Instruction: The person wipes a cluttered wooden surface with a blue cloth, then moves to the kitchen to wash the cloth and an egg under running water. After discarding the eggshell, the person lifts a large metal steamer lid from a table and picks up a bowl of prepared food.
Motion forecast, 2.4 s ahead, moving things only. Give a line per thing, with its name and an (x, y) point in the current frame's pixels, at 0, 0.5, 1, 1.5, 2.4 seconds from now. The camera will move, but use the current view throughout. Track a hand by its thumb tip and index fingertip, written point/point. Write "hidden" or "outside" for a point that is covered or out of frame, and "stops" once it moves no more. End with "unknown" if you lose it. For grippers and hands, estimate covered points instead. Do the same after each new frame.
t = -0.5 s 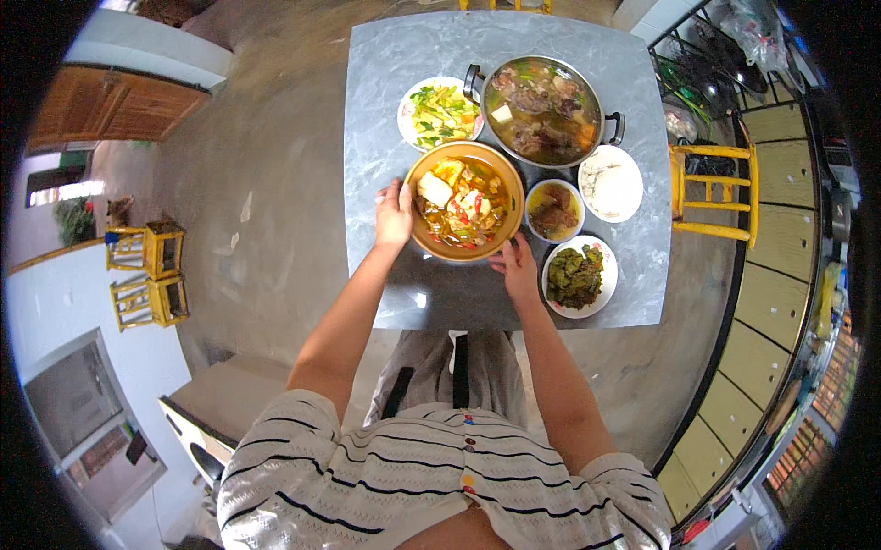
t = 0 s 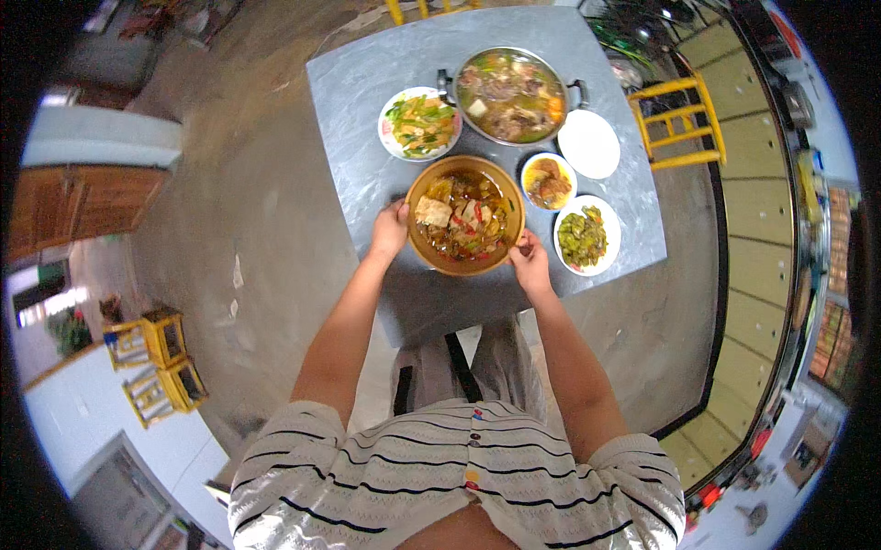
tan bowl of fish soup: (464, 214) (600, 352) (635, 484) (629, 519) (631, 547)
left hand: (406, 206)/(407, 200) (574, 321)/(570, 306) (654, 461)/(651, 456) (654, 508)/(651, 503) (650, 541)/(648, 537)
right hand: (509, 251)/(516, 233) (602, 398)/(619, 381) (611, 507)/(618, 503) (602, 532)/(605, 531) outside

